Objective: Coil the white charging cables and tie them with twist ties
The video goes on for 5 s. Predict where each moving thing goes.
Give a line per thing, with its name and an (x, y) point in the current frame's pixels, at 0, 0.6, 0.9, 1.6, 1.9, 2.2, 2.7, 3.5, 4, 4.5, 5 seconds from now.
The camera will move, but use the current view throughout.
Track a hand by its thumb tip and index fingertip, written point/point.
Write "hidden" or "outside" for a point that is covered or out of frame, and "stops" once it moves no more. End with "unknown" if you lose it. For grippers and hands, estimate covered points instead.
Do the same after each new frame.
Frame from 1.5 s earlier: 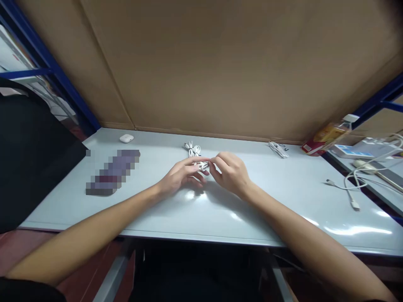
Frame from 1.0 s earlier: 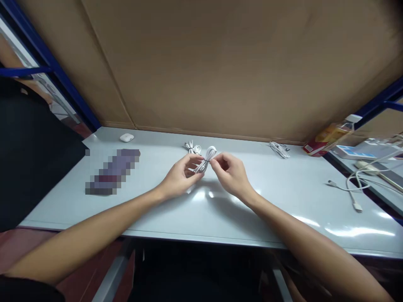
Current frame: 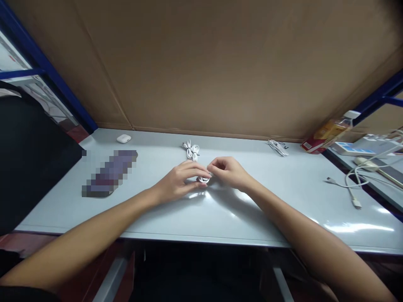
coiled white charging cable: (203, 178) (207, 179) (210, 181) (251, 181) (253, 183) (264, 181) (260, 181) stops
coiled white charging cable: (195, 153) (195, 153) (195, 153) (195, 153) (197, 153) (204, 162) (204, 169) (198, 167) (196, 164) (194, 171) (196, 168)
black twist tie: (213, 163) (227, 153) stops
black twist tie: (195, 153) (195, 153) (195, 153) (195, 153) (199, 157) (204, 162) (206, 168) (203, 168) (202, 168) (203, 169) (208, 164)
left hand: (205, 185)/(212, 180) (205, 180)/(211, 176) (201, 186)/(208, 183) (190, 169)/(195, 161) (195, 171)/(199, 160) (199, 173)/(196, 174) (201, 177)/(195, 176) (199, 164)/(199, 167) (202, 180)/(203, 184) (196, 164)/(209, 169) (201, 174)/(204, 165)
right hand: (210, 169)/(210, 174) (231, 148)/(229, 152) (212, 173)/(206, 162) (255, 183)/(246, 169) (241, 179)/(239, 168) (255, 177)/(249, 169) (210, 172)/(214, 178) (204, 171)/(203, 176) (206, 166)/(206, 171) (207, 169)/(205, 173) (211, 162)/(211, 166)

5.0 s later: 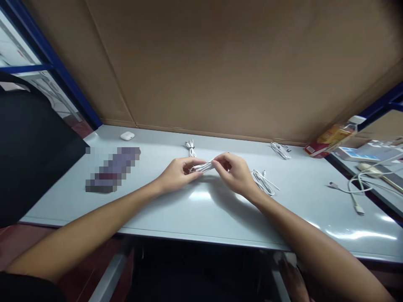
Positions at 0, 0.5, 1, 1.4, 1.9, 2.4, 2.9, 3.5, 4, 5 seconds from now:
coiled white charging cable: (202, 167) (204, 175) (208, 179) (243, 189) (256, 183) stops
coiled white charging cable: (191, 149) (191, 149) (191, 149) (191, 149) (191, 149) (207, 166) (207, 164) (201, 170) (205, 166) (195, 171)
black twist tie: (212, 164) (232, 151) (229, 154) stops
black twist tie: (191, 148) (191, 148) (191, 148) (191, 148) (191, 147) (207, 166) (205, 167) (203, 174) (207, 167) (203, 168)
left hand: (204, 173)/(207, 165) (200, 178)/(206, 172) (205, 185)/(205, 180) (193, 167)/(197, 159) (194, 165)/(195, 154) (205, 174)/(201, 172) (204, 170)/(207, 168) (199, 161)/(204, 152) (205, 183)/(211, 181) (206, 173)/(200, 169)
right hand: (214, 162)/(213, 166) (237, 150)/(235, 153) (211, 185)/(204, 180) (235, 187)/(232, 180) (232, 170)/(232, 166) (210, 171)/(210, 174) (211, 169)/(208, 173) (209, 173)/(209, 183) (212, 166)/(210, 176) (209, 165)/(207, 169)

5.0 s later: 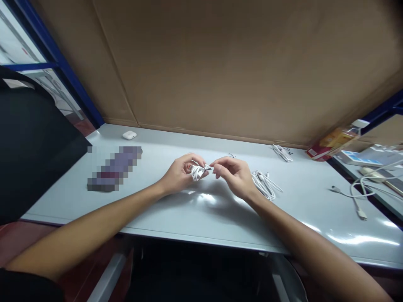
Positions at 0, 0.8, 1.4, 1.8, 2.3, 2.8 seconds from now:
coiled white charging cable: (198, 171) (204, 183) (200, 161) (205, 174) (213, 176) (229, 180)
black twist tie: (207, 169) (207, 183) (236, 152) (238, 155) (239, 159) (239, 159)
left hand: (210, 174)/(203, 169) (205, 176)/(205, 181) (209, 173)/(202, 173) (212, 178)/(209, 165) (205, 171)/(204, 166) (202, 170)/(201, 168)
right hand: (213, 166)/(211, 170) (214, 180)/(219, 186) (241, 153)/(238, 158) (225, 159)/(221, 155) (209, 179)/(208, 167) (235, 189)/(226, 184)

